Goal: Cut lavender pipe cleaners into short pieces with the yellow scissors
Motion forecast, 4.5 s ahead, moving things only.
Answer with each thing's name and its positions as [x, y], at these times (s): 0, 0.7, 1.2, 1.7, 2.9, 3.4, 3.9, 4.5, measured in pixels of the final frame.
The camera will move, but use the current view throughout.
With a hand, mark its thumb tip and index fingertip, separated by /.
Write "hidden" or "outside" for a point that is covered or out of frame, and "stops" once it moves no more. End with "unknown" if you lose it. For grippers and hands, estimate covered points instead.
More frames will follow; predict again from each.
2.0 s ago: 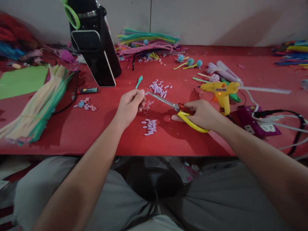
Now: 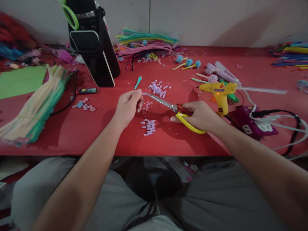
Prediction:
yellow-handled scissors: [177, 110] [177, 109] [182, 106] [192, 103] [183, 109] [179, 110] stops
short lavender pipe cleaner piece: [144, 94] [145, 98] [150, 105] hidden hidden hidden hidden hidden
short lavender pipe cleaner piece: hidden hidden hidden [155, 91] [146, 99] [146, 96] stops
left hand: [109, 85]/[109, 98] [114, 93]/[108, 105] [118, 101]/[106, 110] [119, 88]/[118, 87] [109, 98]/[109, 97] [109, 91]/[108, 100] [111, 91]/[110, 98] [111, 90]/[111, 98]
right hand: [139, 116]/[158, 113] [139, 114]/[158, 112] [141, 111]/[164, 110] [146, 104]/[170, 106] [140, 115]/[159, 114] stops

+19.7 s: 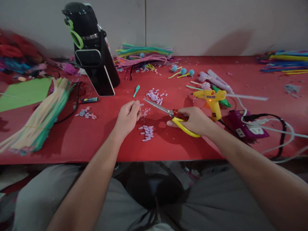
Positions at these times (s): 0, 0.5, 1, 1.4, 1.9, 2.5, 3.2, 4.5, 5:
yellow-handled scissors: [173, 116] [173, 116] [172, 117] [171, 118] [172, 117] [171, 117] [171, 117] [206, 122] [206, 131]
left hand: [108, 97]/[107, 109] [106, 97]/[103, 108] [106, 97]/[102, 108] [107, 97]/[104, 108] [105, 96]/[103, 107] [106, 97]/[104, 108] [106, 97]/[104, 107] [95, 116]/[90, 123] [123, 97]/[122, 92]
right hand: [135, 120]/[154, 117] [136, 122]/[155, 117] [134, 122]/[154, 118] [134, 122]/[153, 118] [134, 121]/[155, 117] [134, 121]/[153, 119] [134, 121]/[152, 119] [148, 121]/[163, 122] [155, 128]/[163, 122]

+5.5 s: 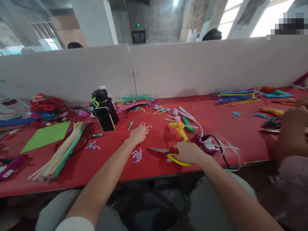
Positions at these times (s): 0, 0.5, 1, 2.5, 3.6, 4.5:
yellow-handled scissors: [169, 153] [161, 143] [149, 147] [149, 148] [152, 142] [147, 147]
short lavender pipe cleaner piece: hidden [124, 129] [125, 133] [129, 133] [123, 134] [125, 136]
right hand: [137, 156]/[146, 151] [129, 147]/[141, 148] [118, 152]/[132, 152] [121, 150]/[129, 155] [124, 145]/[134, 148] [120, 152]/[134, 152]

